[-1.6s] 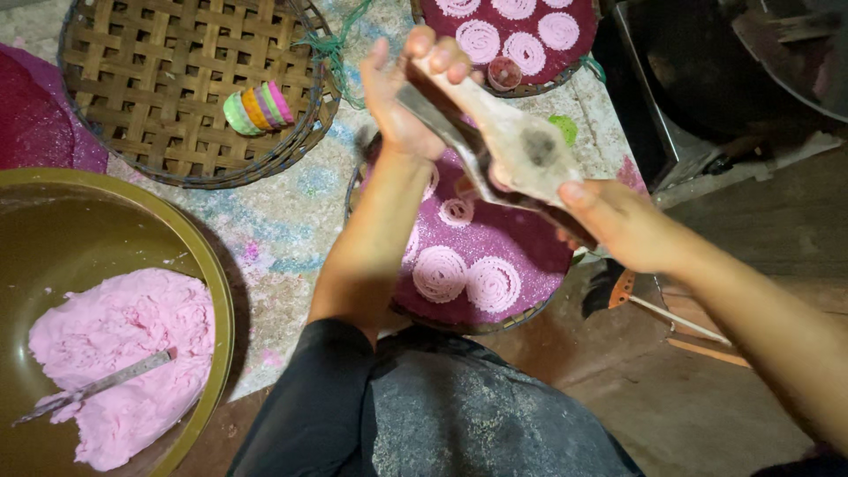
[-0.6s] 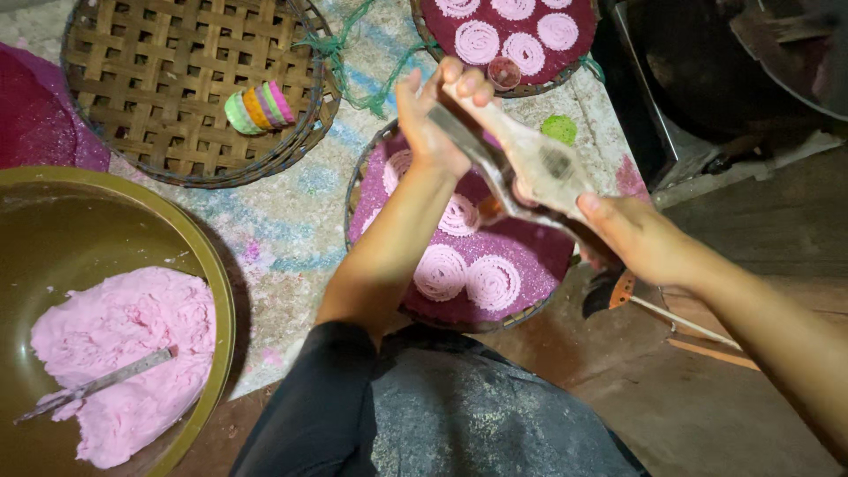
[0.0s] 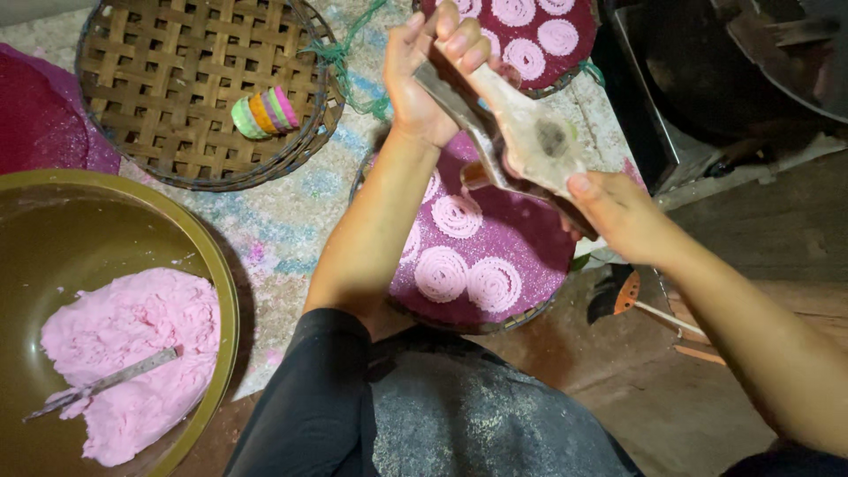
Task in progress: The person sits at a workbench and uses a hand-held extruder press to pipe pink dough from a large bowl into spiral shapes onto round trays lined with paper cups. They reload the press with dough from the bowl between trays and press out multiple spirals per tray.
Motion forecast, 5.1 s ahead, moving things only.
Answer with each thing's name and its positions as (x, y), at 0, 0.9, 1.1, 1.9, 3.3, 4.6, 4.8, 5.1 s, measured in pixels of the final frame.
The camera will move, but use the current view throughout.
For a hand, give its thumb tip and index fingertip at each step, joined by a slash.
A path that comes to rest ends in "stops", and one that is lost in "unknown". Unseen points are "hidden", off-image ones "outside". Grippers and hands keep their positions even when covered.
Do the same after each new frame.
hand-held dough extruder press: (527, 146) (523, 142) (550, 158) (607, 219) (630, 218) (490, 219) (469, 225) (480, 214)
round tray with purple liner: (469, 228) (469, 228) (469, 228) (469, 228) (470, 219) (455, 202) stops
left hand: (414, 8)/(442, 29) (429, 196)/(422, 166) (430, 222)/(426, 199) (429, 247)/(441, 236) (402, 277)/(376, 243) (366, 137)/(401, 158) (357, 156)/(383, 177) (360, 146)/(388, 166)
right hand: (575, 179)/(564, 222) (569, 180)/(532, 202) (598, 206)/(544, 212) (637, 275)/(571, 254) (662, 271)/(603, 246) (540, 230)/(548, 277) (516, 242)/(535, 278) (530, 236)/(546, 268)

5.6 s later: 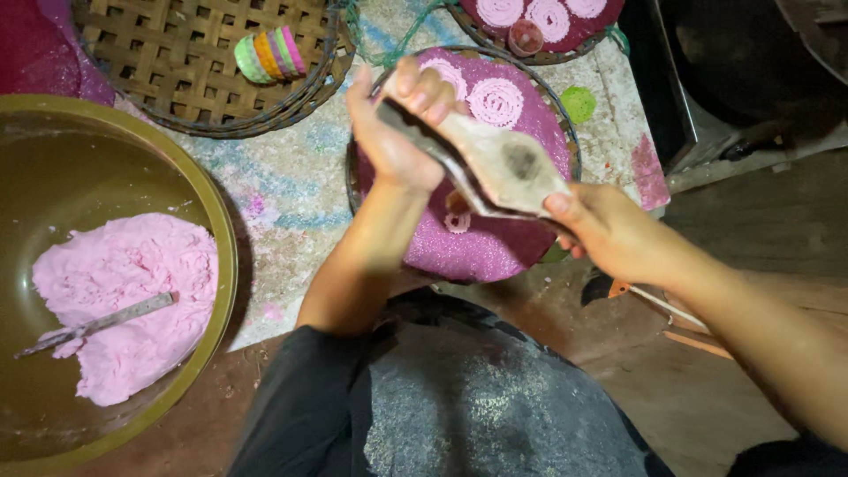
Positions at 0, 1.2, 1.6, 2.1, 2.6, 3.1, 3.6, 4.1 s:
hand-held dough extruder press: (501, 170) (479, 176) (547, 164) (557, 161) (563, 171) (623, 195) (622, 194) (449, 340)
left hand: (366, 69)/(403, 98) (355, 77)/(383, 106) (434, 65)/(461, 91) (493, 189)/(499, 178) (445, 184)/(448, 173) (418, 204)/(430, 194) (419, 210)/(448, 186) (482, 372)/(519, 322)
right hand: (556, 198)/(559, 235) (531, 204)/(533, 236) (594, 195)/(595, 225) (596, 197)/(597, 226) (601, 214)/(568, 221) (648, 249)/(594, 241) (646, 248)/(588, 240) (536, 309)/(548, 269)

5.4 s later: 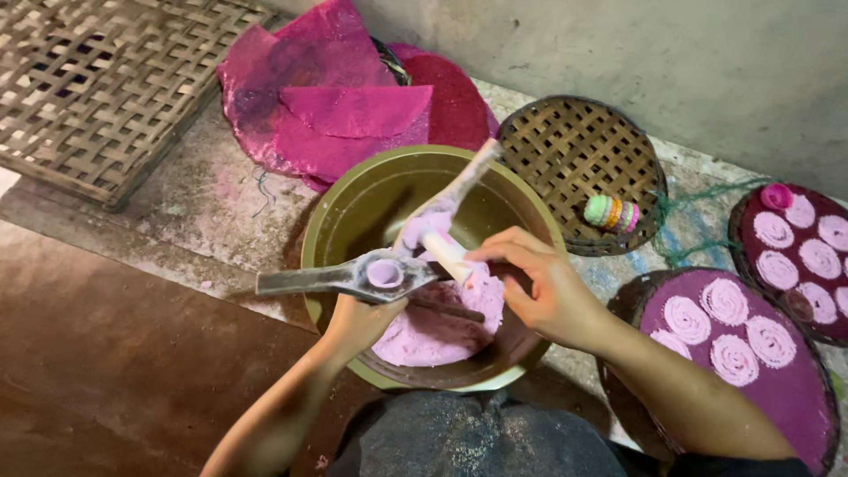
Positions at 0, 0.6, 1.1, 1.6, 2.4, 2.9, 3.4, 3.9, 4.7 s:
hand-held dough extruder press: (398, 265) (373, 258) (335, 258) (337, 259) (413, 281) (375, 228) (371, 219) (402, 265) (412, 252)
flat metal dough knife: (444, 309) (444, 309) (395, 293) (435, 328) (431, 300) (427, 276) (433, 273) (438, 283) hidden
left hand: (405, 292)/(402, 265) (384, 266)/(369, 235) (353, 256)/(329, 234) (356, 257)/(328, 235) (441, 306)/(425, 257) (386, 246)/(363, 214) (379, 235)/(352, 198) (411, 283)/(397, 237) (411, 276)/(405, 228)
right hand: (509, 284)/(475, 257) (424, 285)/(392, 260) (434, 302)/(428, 289) (469, 336)/(465, 329) (485, 304)/(469, 290) (459, 310)/(444, 271) (467, 294)/(458, 269) (494, 299)/(472, 279) (471, 290)/(464, 272)

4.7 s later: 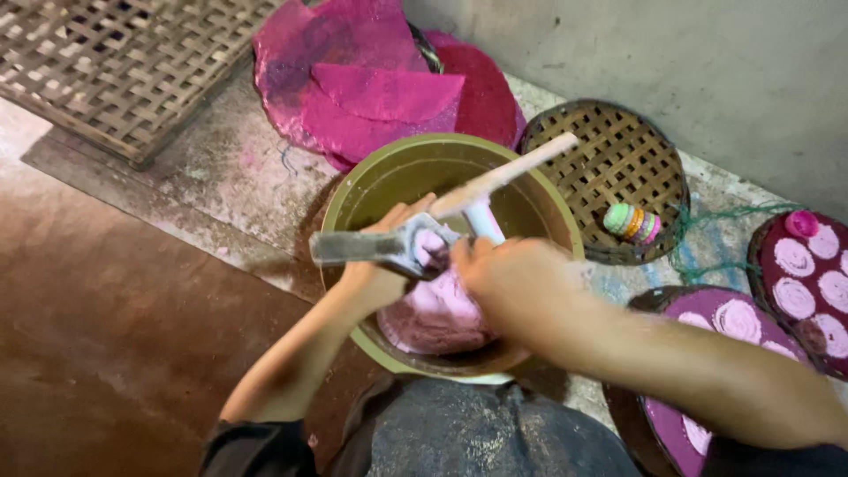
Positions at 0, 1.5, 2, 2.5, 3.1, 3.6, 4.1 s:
hand-held dough extruder press: (431, 238) (739, 421) outside outside outside outside (836, 471)
round tray with purple liner: (729, 371) (729, 371) (729, 371) (733, 396) (706, 376) (782, 384) (782, 384)
left hand: (428, 262)/(426, 214) (645, 433)/(666, 399) outside (694, 422)/(693, 373) (655, 310)/(664, 273) (805, 370)/(839, 359) (763, 331)/(785, 338)
right hand: (489, 280)/(483, 262) outside outside outside outside outside outside

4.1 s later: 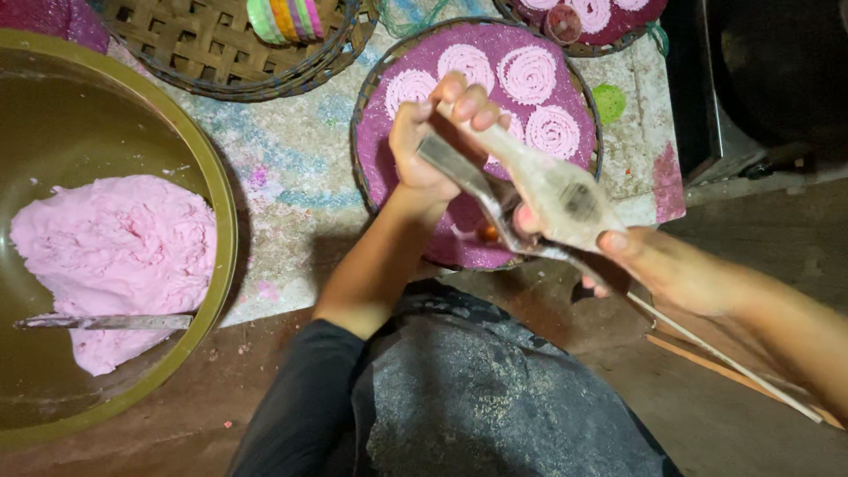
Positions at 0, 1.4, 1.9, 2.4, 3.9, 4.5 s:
hand-held dough extruder press: (546, 212) (529, 225) (507, 217) (551, 176) (506, 154) (584, 162)
left hand: (424, 103)/(445, 98) (384, 90)/(420, 96) (353, 78)/(392, 90) (411, 9)/(459, 30) (419, 200)/(411, 169) (431, 246)/(428, 233)
right hand: (610, 234)/(584, 274) (603, 255)/(587, 299) (573, 251)/(567, 295) (613, 215)/(578, 229) (569, 199)/(521, 211) (650, 231)/(563, 191)

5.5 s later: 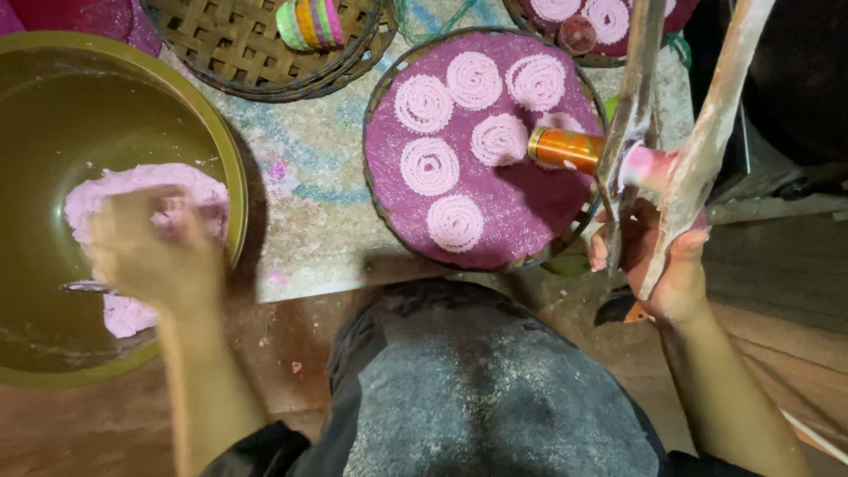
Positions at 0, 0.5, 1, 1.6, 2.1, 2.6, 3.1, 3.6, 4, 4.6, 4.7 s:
hand-held dough extruder press: (652, 167) (574, 172) (561, 186) (616, 190) (623, 181) (620, 183) (582, 184) (586, 145) (630, 195) (696, 202) (697, 205)
left hand: (191, 207)/(184, 202) (372, 117)/(416, 66) (478, 65)/(496, 92) (508, 45)/(533, 80) (515, 23)/(544, 62) (512, 33)/(543, 69) (487, 38)/(515, 72) outside/(522, 28) (550, 52)/(572, 85) (591, 204)/(621, 187) (598, 209)/(624, 193)
right hand: (709, 240)/(611, 198) (645, 211)/(571, 213) (609, 221)/(596, 254) (670, 227)/(654, 269) (671, 218)/(659, 269) (668, 218)/(653, 269) (630, 220)/(621, 269) (623, 184)/(606, 213) (673, 233)/(660, 264) (728, 253)/(691, 275) (729, 255)/(691, 274)

